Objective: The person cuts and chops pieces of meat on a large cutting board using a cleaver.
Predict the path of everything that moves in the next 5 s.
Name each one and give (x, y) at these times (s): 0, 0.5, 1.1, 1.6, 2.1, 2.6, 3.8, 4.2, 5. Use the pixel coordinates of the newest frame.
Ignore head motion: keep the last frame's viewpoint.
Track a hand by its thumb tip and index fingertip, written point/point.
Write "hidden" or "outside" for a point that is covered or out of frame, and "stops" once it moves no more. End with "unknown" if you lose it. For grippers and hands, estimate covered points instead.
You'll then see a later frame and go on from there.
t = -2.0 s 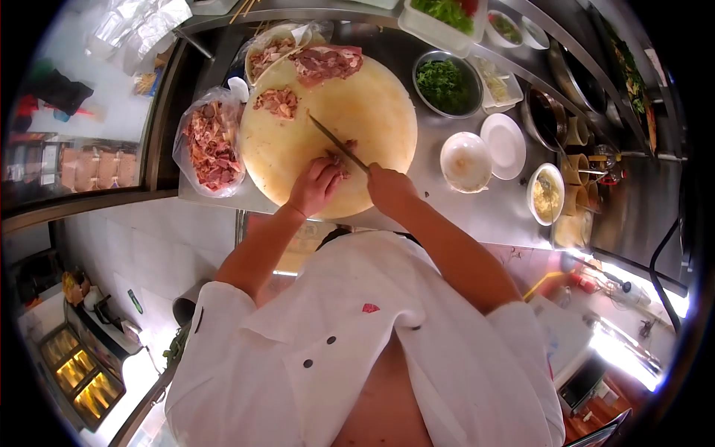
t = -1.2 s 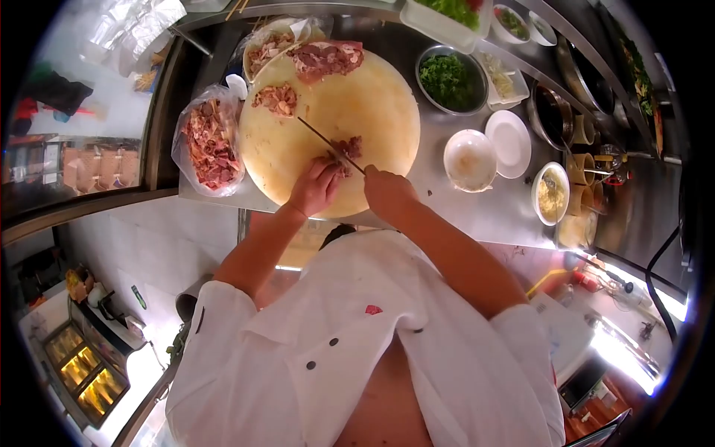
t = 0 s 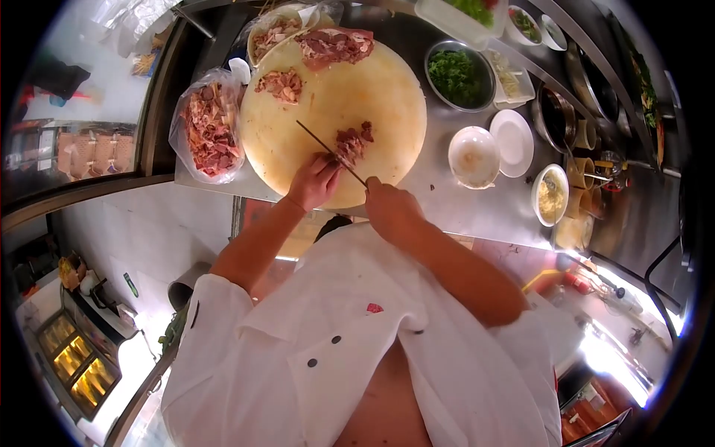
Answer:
cleaver: (333, 154) (332, 156) (316, 139) (339, 144) (402, 146) (293, 155) (411, 172) (411, 169) (399, 140)
portion of pale pink meat: (279, 85) (279, 85) (279, 85) (279, 85) (279, 85) (279, 85) (282, 89) (321, 139) (331, 142)
left hand: (337, 171)/(340, 163) (334, 172)/(340, 165) (333, 174)/(337, 167) (325, 182)/(326, 174) (363, 153)/(342, 127) (276, 130)/(266, 118) (291, 98)/(283, 83) (316, 153)/(312, 132) (330, 156)/(331, 143)
right hand: (375, 204)/(376, 191) (370, 199)/(375, 193) (350, 184)/(358, 179) (365, 185)/(373, 183) (407, 177)/(413, 184) (302, 186)/(307, 188) (421, 211)/(426, 212) (420, 207)/(424, 207) (415, 183)/(421, 173)

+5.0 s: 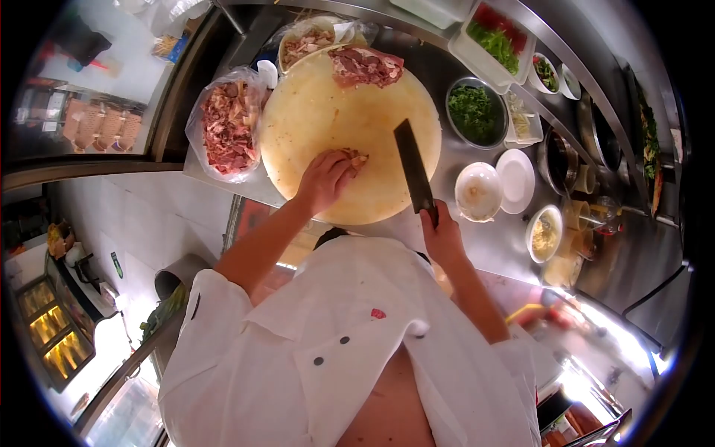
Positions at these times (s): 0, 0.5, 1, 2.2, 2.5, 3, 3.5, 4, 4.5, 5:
cleaver: (414, 169) (363, 167) (342, 142) (356, 162) (362, 164) (350, 153) (335, 142) (351, 162) (365, 142) (360, 170)
right hand: (424, 212)/(431, 203) (397, 206)/(407, 200) (378, 170)/(386, 168) (392, 199)/(401, 199) (397, 202)/(407, 201) (385, 187)/(396, 187) (367, 179)/(377, 176) (382, 201)/(392, 199) (396, 180)/(403, 179) (395, 212)/(403, 209)

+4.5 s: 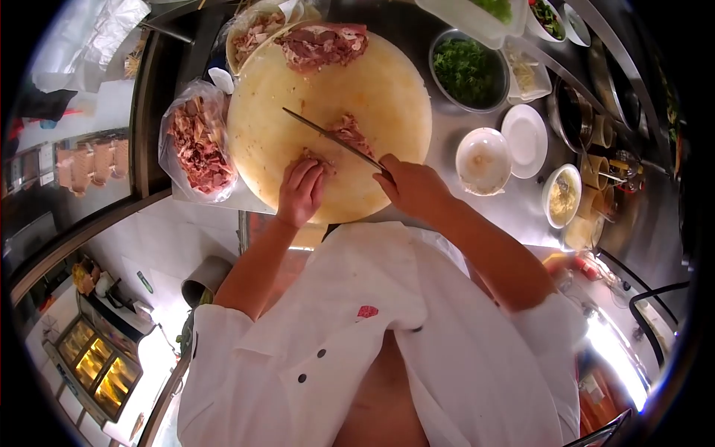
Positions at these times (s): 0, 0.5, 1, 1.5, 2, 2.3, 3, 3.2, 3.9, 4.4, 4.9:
cleaver: (335, 139) (334, 174) (334, 173) (337, 166) (387, 157) (380, 172) (371, 181) (368, 175) stops
portion of pale pink meat: (316, 163) (314, 161) (314, 160) (315, 169) (300, 174) (292, 193) (263, 208) (262, 197) (278, 198) (272, 233) (265, 239)
left hand: (321, 175)/(322, 168) (319, 176)/(320, 167) (320, 175)/(320, 166) (323, 173)/(318, 163) (293, 178)/(287, 165) (281, 203)/(272, 180) (253, 220)/(261, 188) (256, 204)/(267, 179) (283, 211)/(268, 174) (289, 235)/(266, 217) (279, 243)/(267, 216)
right hand: (378, 176)/(388, 171) (380, 217)/(391, 208) (377, 216)/(389, 207) (381, 209)/(393, 203) (416, 209)/(423, 204) (413, 223)/(421, 216) (403, 223)/(413, 218) (402, 218)/(412, 211) stops

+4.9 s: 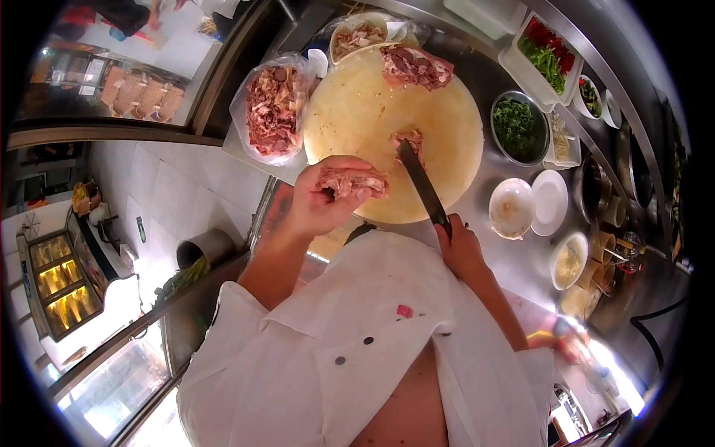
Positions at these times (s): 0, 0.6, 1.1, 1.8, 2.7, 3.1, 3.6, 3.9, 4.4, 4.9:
cleaver: (421, 183) (423, 183) (423, 181) (395, 174) (392, 171) (385, 149) (390, 169) (378, 151) (412, 175) (409, 183)
portion of pale pink meat: (353, 183) (363, 159) (377, 166) (368, 162) (369, 163) (371, 160) (366, 164) (370, 160) (367, 169) (370, 167)
left hand: (363, 192)/(366, 164) (372, 164)/(374, 151) (378, 173)/(375, 168) (374, 172)/(375, 164) (374, 169)/(377, 163) (374, 169)/(377, 162) (372, 170)/(374, 164) (375, 170)/(378, 164) (368, 177)/(373, 172) (373, 173)/(378, 167)
right hand: (438, 227)/(448, 226) (439, 227)/(448, 227) (442, 224)/(449, 224) (428, 213)/(438, 212) (420, 209)/(429, 207) (413, 189)/(422, 188) (419, 208)/(429, 207) (409, 191)/(418, 190) (441, 219)/(448, 220) (438, 227)/(445, 227)

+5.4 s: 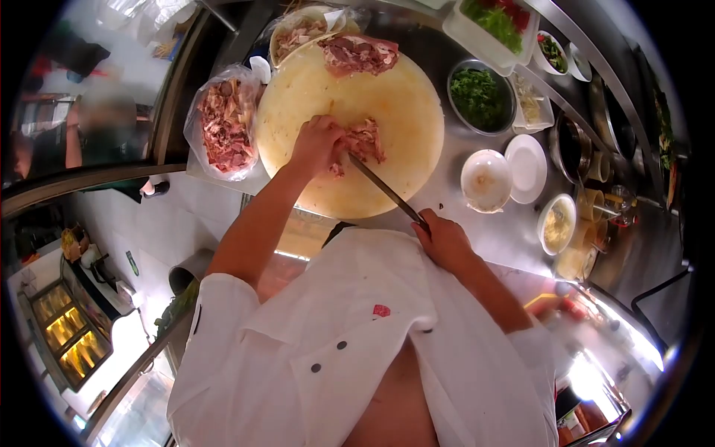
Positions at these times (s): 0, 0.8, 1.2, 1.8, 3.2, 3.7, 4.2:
cleaver: (384, 188) (378, 183) (375, 183) (372, 192) (367, 166) (355, 180) (350, 174)
portion of pale pink meat: (335, 165) (323, 164) (334, 174) (329, 171) (314, 174) (319, 170) (321, 167)
left hand: (339, 144)/(342, 138) (321, 167)/(321, 151) (326, 181)/(324, 174) (327, 175)/(324, 168) (314, 180)/(309, 173) (316, 171)/(313, 166) (326, 177)/(322, 166)
right hand: (416, 227)/(425, 221) (406, 224)/(415, 219) (404, 226)/(412, 217) (405, 232)/(414, 229) (397, 210)/(408, 209) (392, 223)/(400, 222) (385, 219)/(395, 216)

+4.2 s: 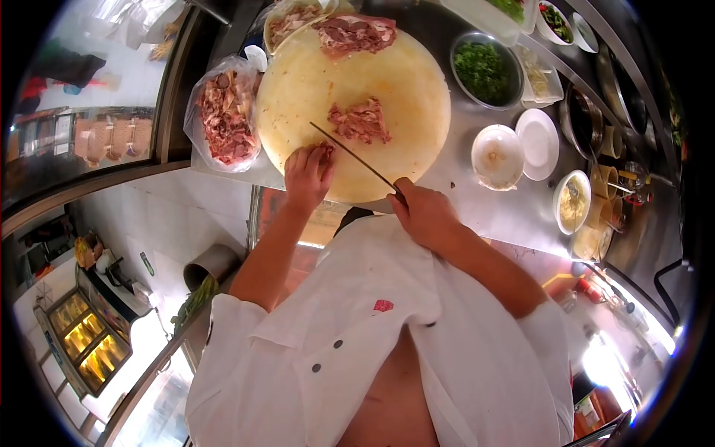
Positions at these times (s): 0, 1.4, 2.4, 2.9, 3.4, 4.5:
cleaver: (353, 155) (358, 143) (432, 157) (410, 165) (373, 160) (348, 167)
portion of pale pink meat: (324, 151) (317, 154) (309, 153) (311, 154) (332, 164) (333, 165)
left hand: (331, 161)/(325, 149) (318, 168)/(321, 156) (297, 55)/(292, 56) (313, 160)/(305, 147) (328, 174)/(331, 167) (337, 171)/(339, 162)
right hand: (393, 200)/(404, 197) (399, 179)/(408, 176) (447, 209)/(450, 214) (436, 216)/(443, 212) (405, 198)/(413, 195) (383, 205)/(393, 198)

